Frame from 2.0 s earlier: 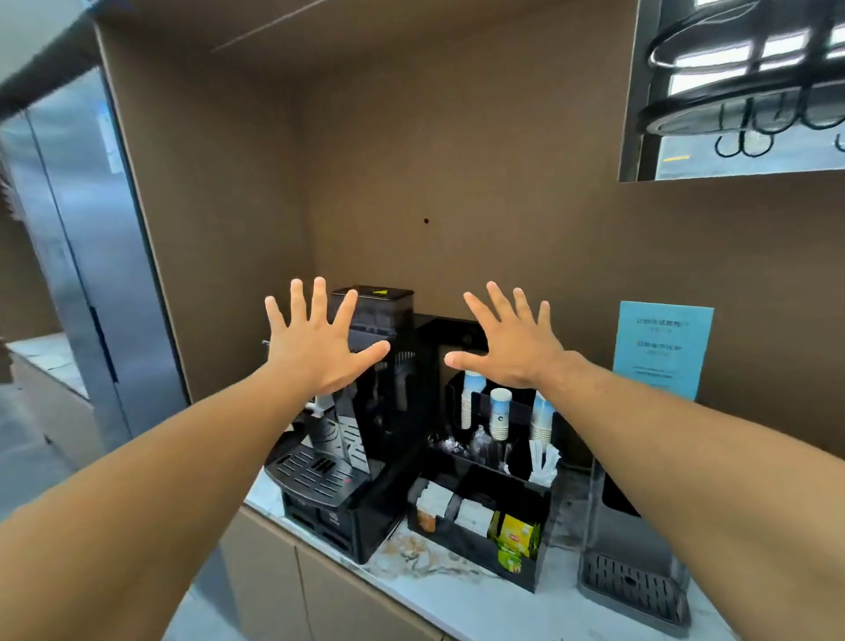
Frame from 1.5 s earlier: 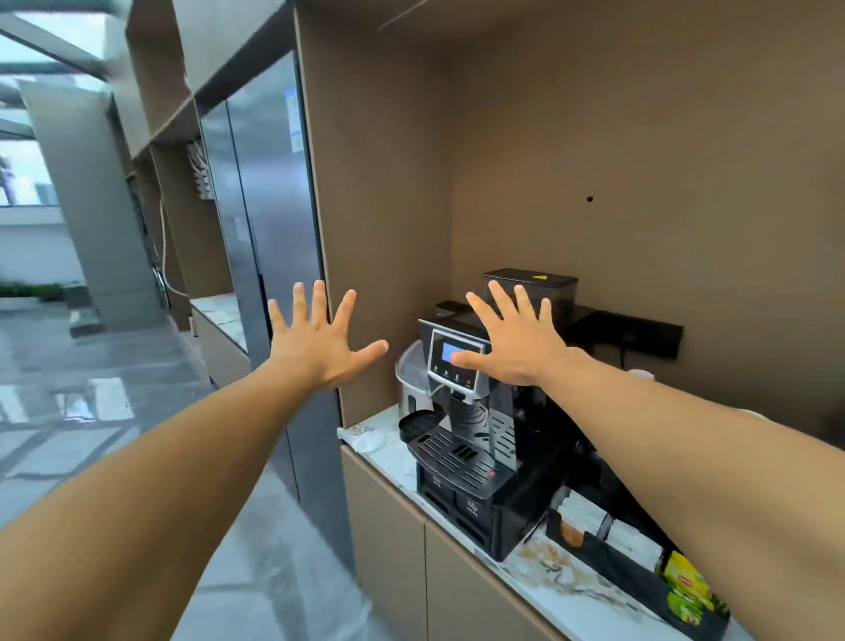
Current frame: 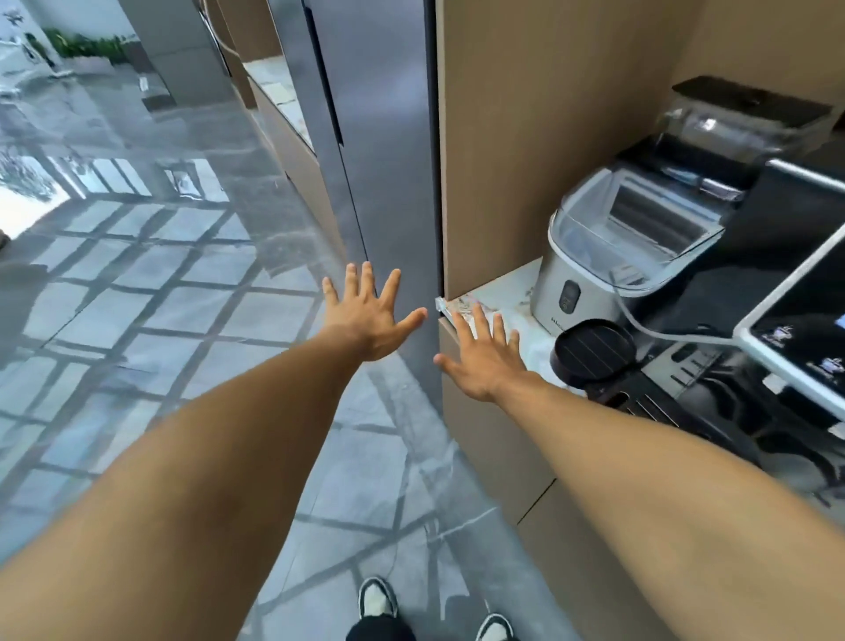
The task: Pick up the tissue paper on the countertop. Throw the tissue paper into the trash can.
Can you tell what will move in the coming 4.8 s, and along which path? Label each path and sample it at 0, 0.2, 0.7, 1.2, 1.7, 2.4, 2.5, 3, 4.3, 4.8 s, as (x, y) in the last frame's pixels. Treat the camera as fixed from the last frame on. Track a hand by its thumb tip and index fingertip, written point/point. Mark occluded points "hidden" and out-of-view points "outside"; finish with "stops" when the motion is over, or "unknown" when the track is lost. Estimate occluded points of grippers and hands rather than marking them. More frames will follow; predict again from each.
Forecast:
crumpled white tissue: (531, 344) (531, 344) (531, 344) (516, 347) (508, 387) outside outside outside outside outside
left hand: (425, 307)/(395, 267) (435, 312)/(418, 279) (469, 336)/(495, 318) (475, 339)/(500, 335) (471, 347)/(484, 356) (548, 600)/(556, 618) outside outside outside outside
right hand: (440, 353)/(460, 310) (453, 357)/(476, 326) (518, 372)/(541, 338) (533, 389)/(544, 363) (531, 400)/(531, 390) outside outside outside outside outside

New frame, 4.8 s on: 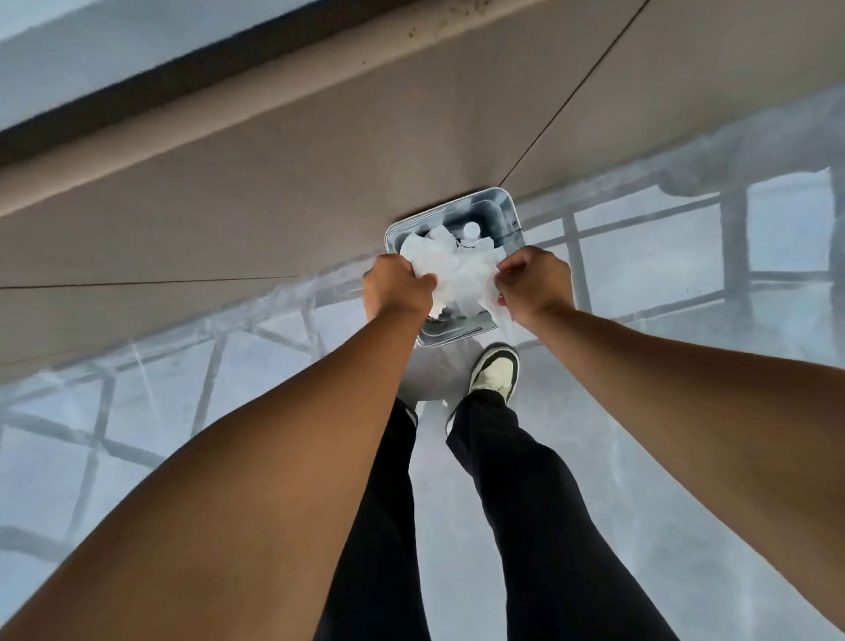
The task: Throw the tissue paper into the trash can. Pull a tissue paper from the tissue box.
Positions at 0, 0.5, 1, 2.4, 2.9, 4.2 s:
left hand: (431, 276)/(420, 291) (427, 271)/(409, 275) (441, 284)/(373, 241) unknown
right hand: (507, 270)/(494, 270) (483, 254)/(497, 240) (482, 297)/(505, 207) unknown

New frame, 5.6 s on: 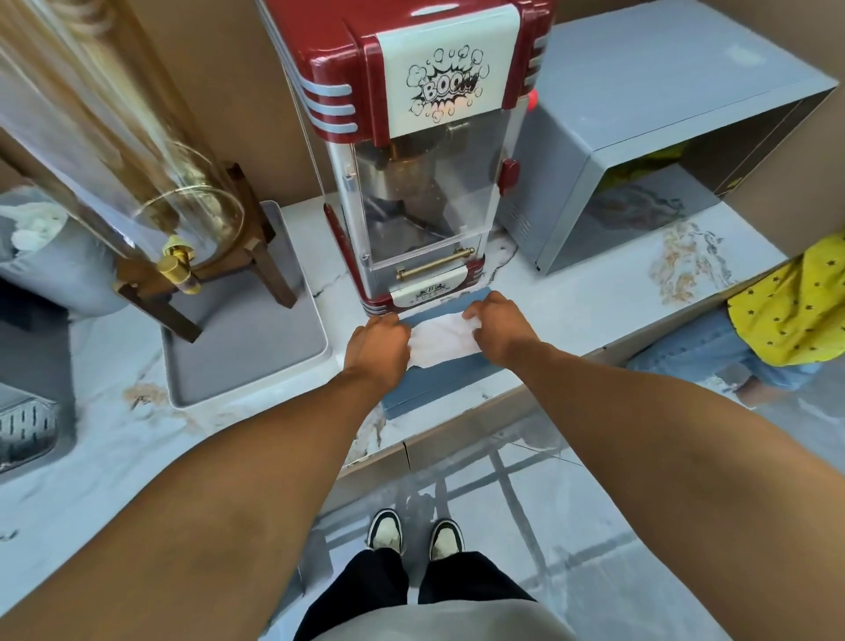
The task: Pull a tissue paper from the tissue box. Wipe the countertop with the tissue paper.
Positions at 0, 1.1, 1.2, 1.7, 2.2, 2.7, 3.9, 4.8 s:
rectangular white tissue sheet: (442, 340) (171, 451) (130, 476) outside outside outside outside outside
left hand: (398, 345)/(399, 344) (90, 488)/(104, 481) (31, 521)/(50, 515) outside outside outside outside outside
right hand: (483, 327)/(469, 312) (208, 411)/(206, 413) (157, 438)/(158, 437) (23, 496)/(16, 496) outside outside outside outside

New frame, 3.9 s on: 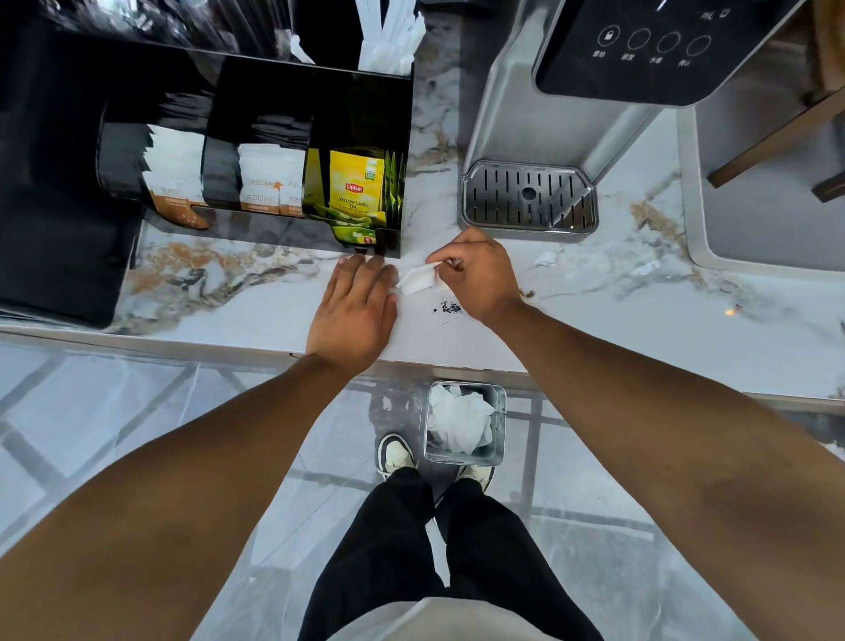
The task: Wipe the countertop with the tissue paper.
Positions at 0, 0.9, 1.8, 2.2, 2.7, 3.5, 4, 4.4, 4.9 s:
rectangular white tissue sheet: (419, 279) (418, 281) (429, 288) (426, 317) (464, 343) (488, 395) (489, 343) (580, 272) (507, 370)
right hand: (444, 265)/(430, 259) (443, 267)/(428, 264) (444, 274)/(442, 274) (445, 303)/(441, 302) (480, 322)/(479, 322) (499, 373)/(495, 375) (512, 340)/(507, 338) (612, 279)/(594, 274) (537, 364)/(528, 368)

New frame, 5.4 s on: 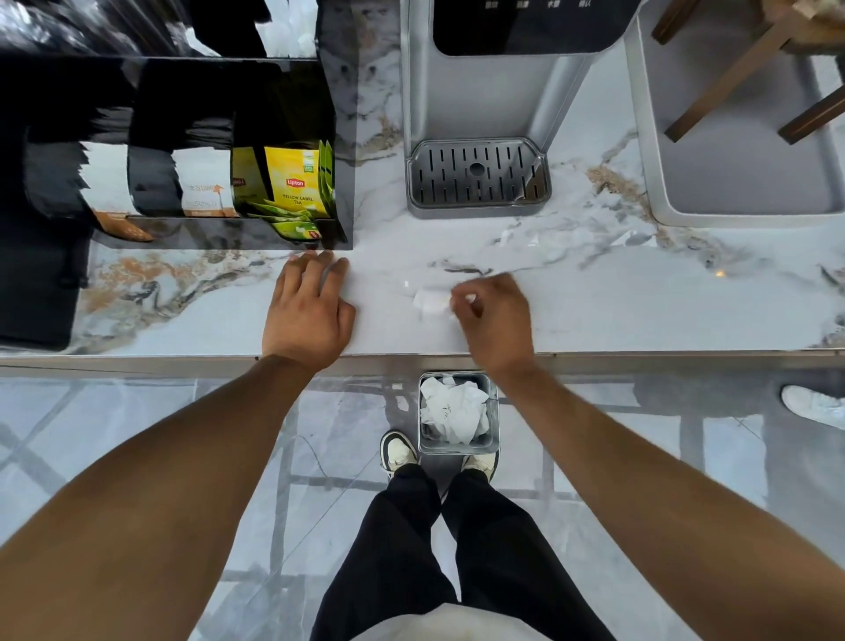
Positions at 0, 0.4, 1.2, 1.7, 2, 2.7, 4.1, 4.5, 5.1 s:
rectangular white tissue sheet: (434, 303) (439, 235) (403, 244) (483, 286) (473, 262) (427, 276) (454, 297) (460, 283) (449, 285)
left hand: (338, 297)/(333, 264) (338, 297)/(333, 265) (339, 299)/(333, 264) (339, 298)/(333, 264) (340, 297)/(334, 263) (351, 306)/(335, 264) (399, 295)/(403, 296) (445, 300)/(432, 281) (422, 297)/(427, 269)
right hand: (463, 302)/(455, 298) (469, 240)/(452, 239) (428, 247)/(422, 243) (512, 274)/(502, 267) (500, 268)/(492, 260) (455, 288)/(447, 282) (480, 288)/(470, 277) (483, 283)/(487, 252) (518, 269)/(511, 274)

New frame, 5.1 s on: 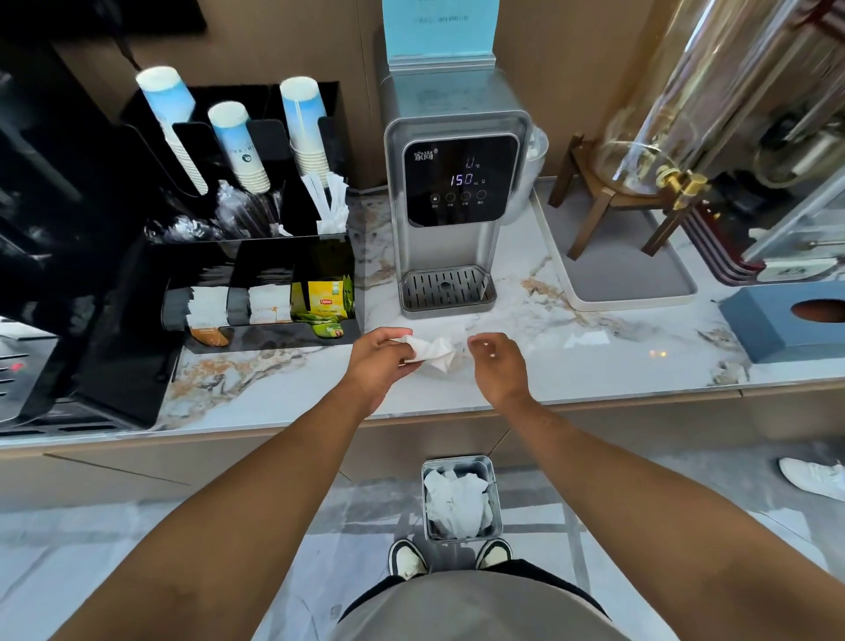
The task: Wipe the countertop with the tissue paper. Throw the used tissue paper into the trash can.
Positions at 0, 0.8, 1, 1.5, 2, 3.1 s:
rectangular white tissue sheet: (429, 350) (449, 358) (458, 368) (478, 414) (479, 476) (461, 502)
left hand: (412, 359)/(414, 341) (406, 391)/(418, 373) (432, 378)/(427, 382) (436, 422)/(435, 429) (436, 489)/(438, 495) (431, 508)/(434, 514)
right hand: (474, 339)/(472, 344) (480, 354)/(477, 358) (493, 363)/(491, 368) (521, 413)/(521, 416) (519, 463)/(526, 475) (491, 495)/(488, 502)

